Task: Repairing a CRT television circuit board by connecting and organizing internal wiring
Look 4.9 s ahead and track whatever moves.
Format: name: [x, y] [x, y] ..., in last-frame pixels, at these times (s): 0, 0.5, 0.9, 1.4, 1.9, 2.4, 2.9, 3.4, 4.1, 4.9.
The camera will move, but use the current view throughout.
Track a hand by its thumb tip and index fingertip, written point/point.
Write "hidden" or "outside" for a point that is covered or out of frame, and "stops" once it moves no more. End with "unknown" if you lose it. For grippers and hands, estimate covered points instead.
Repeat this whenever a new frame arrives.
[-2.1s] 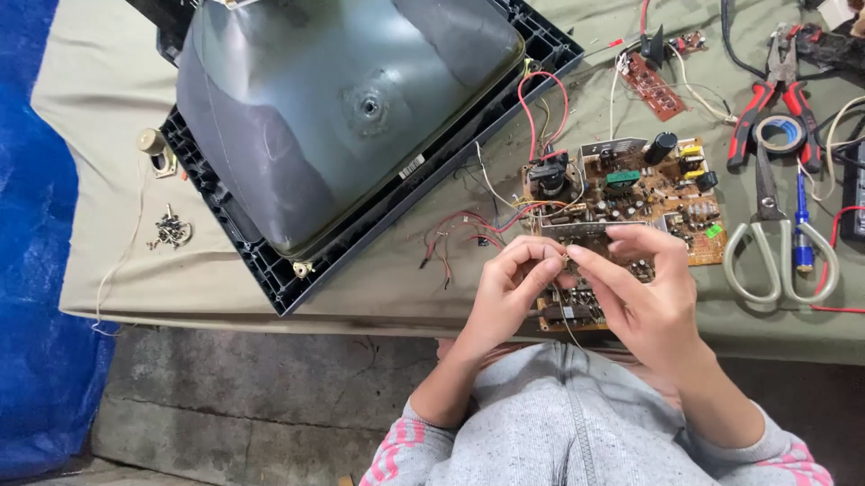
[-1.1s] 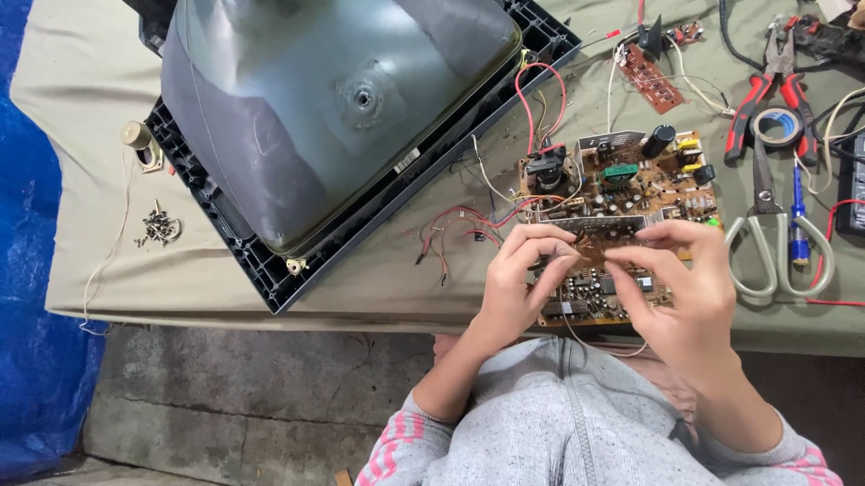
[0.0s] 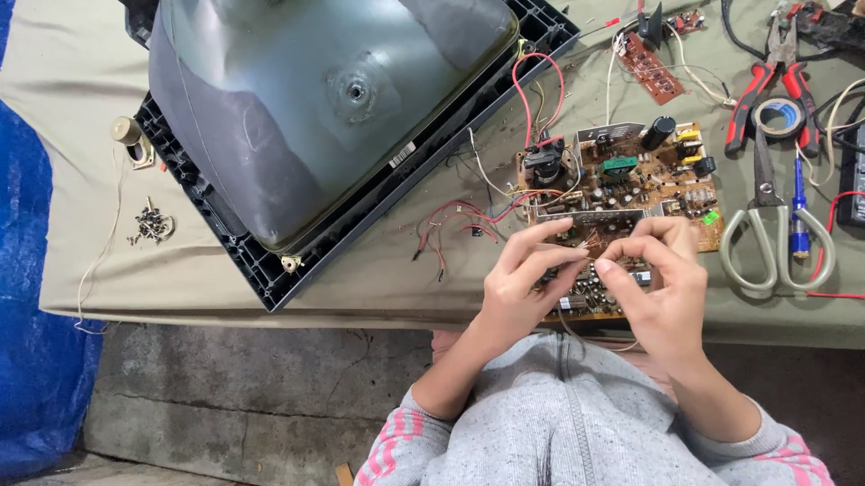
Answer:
left hand: [580, 262]/[580, 252] [571, 259]/[575, 252] [572, 259]/[576, 252] [577, 262]/[584, 250] [572, 261]/[579, 255] [574, 262]/[580, 259] [572, 257]/[576, 249] [570, 258]/[574, 251] [572, 259]/[573, 249] [563, 255]/[570, 247]
right hand: [604, 258]/[603, 257] [622, 256]/[623, 232] [588, 270]/[599, 261] [595, 260]/[596, 256] [603, 264]/[596, 262] [591, 249]/[605, 248] [583, 265]/[594, 256] [591, 248]/[600, 245] [598, 248]/[601, 241] [586, 238]/[590, 241]

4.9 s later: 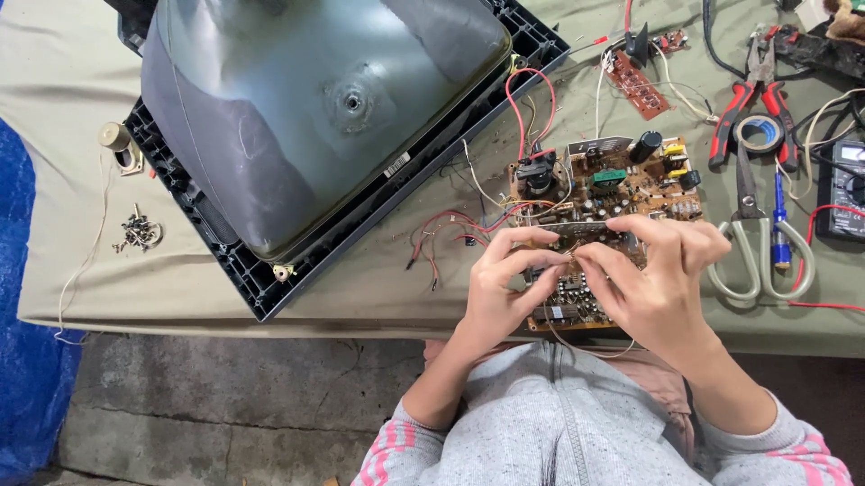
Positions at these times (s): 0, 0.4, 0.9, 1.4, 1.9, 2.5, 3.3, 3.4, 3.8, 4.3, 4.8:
right hand: [581, 249]/[585, 252] [569, 261]/[584, 262] [580, 259]/[586, 259] [576, 266]/[579, 269] [579, 269]/[577, 261] [587, 265]/[580, 262] [581, 254]/[588, 262] [578, 253]/[589, 260] [575, 255]/[581, 266] [583, 252]/[587, 265] [584, 249]/[590, 258]

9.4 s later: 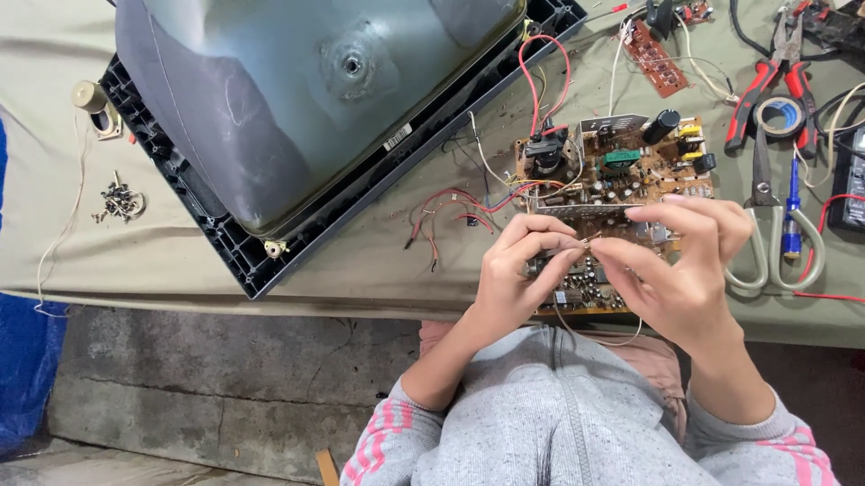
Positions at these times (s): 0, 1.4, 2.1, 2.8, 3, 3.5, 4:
left hand: [575, 250]/[577, 245] [568, 247]/[570, 240] [556, 238]/[560, 242] [559, 238]/[559, 237] [564, 239]/[556, 218] [559, 247]/[551, 219] [553, 244]/[537, 215]
right hand: [599, 247]/[595, 246] [601, 238]/[605, 241] [619, 247]/[620, 243] [595, 246]/[602, 243] [599, 236]/[604, 237] [608, 217]/[608, 222] [563, 256]/[574, 233]

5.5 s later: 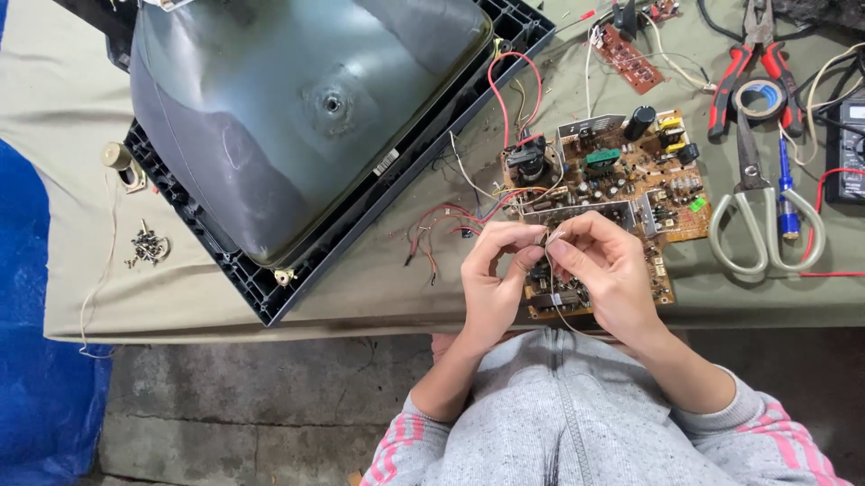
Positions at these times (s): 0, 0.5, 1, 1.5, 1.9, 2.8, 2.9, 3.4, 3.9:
left hand: [543, 242]/[542, 224] [548, 255]/[542, 245] [541, 251]/[537, 244] [550, 254]/[543, 246] [548, 253]/[545, 245] [546, 252]/[545, 247] [545, 254]/[547, 249] [547, 258]/[546, 253] [549, 262]/[551, 256]
right hand: [552, 240]/[551, 242] [551, 247]/[548, 248] [556, 248]/[556, 235] [557, 248]/[559, 241] [560, 248]/[560, 249] [559, 240]/[566, 235] [559, 244]/[562, 234] [563, 253]/[562, 241] [572, 244]/[565, 247]

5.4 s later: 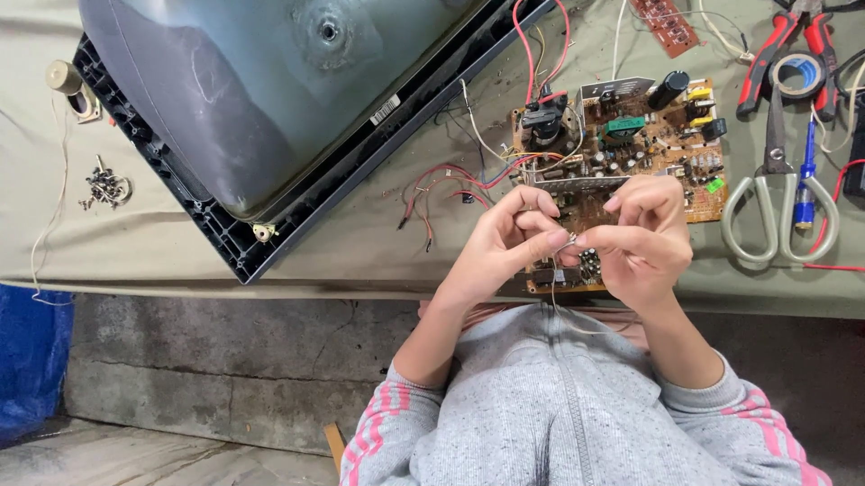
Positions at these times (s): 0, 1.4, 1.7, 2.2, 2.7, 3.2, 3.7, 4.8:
thin beige wire bundle: [561, 254] [581, 248] [582, 248] [575, 253] stops
left hand: [565, 244]/[559, 214] [577, 242]/[539, 241] [574, 240]/[534, 236] [570, 249]/[526, 243] [560, 243]/[515, 236] [570, 246]/[528, 237] [565, 242]/[526, 234] [568, 257]/[534, 220]
right hand: [589, 221]/[580, 241] [619, 224]/[618, 237] [658, 238]/[659, 227] [598, 254]/[598, 257] [592, 246]/[599, 239] [591, 241]/[597, 241] [588, 238]/[590, 240] [585, 249]/[593, 250]

